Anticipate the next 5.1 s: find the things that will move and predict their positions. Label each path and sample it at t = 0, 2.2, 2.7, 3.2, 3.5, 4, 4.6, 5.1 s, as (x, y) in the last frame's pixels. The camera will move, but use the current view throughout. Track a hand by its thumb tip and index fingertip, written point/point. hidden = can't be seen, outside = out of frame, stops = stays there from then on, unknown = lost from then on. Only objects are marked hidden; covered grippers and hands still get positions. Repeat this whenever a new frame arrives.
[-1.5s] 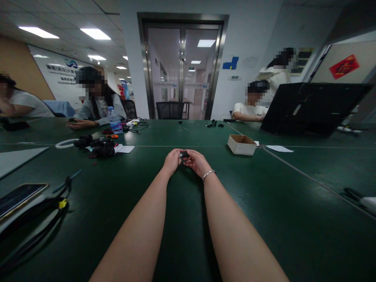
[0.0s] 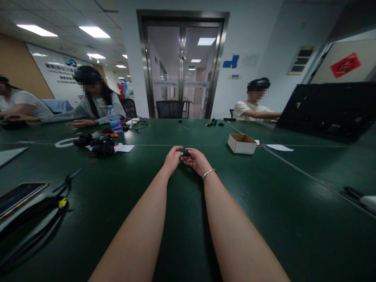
small black plastic part: (186, 153) hidden (209, 163) (187, 159) stops

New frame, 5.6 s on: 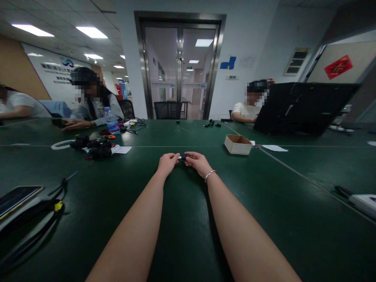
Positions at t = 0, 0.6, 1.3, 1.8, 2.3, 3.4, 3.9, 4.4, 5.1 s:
left hand: (179, 154)/(179, 161) (180, 156)/(180, 156) (178, 156)/(179, 154) (179, 156)/(177, 152) (178, 155)/(178, 153) (179, 155)/(181, 154) (179, 153)/(179, 158) (178, 154)/(180, 154) (178, 155)/(182, 155)

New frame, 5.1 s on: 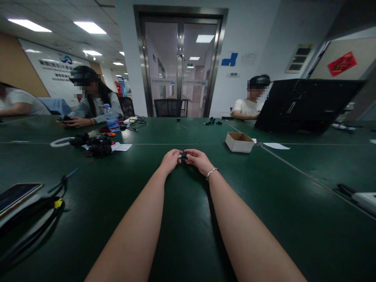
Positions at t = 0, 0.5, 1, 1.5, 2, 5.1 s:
left hand: (179, 153)/(183, 153) (179, 153)/(183, 153) (179, 153)/(182, 153) (180, 154)/(183, 153) (180, 155)/(183, 153) (182, 163)/(183, 159)

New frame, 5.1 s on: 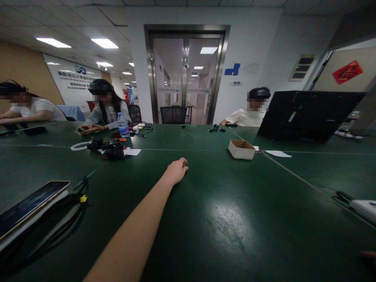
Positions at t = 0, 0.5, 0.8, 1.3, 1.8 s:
left hand: (187, 168)/(188, 164) (189, 162)/(188, 162) (190, 162)/(187, 160) (186, 156)/(186, 157) (185, 155)/(184, 154)

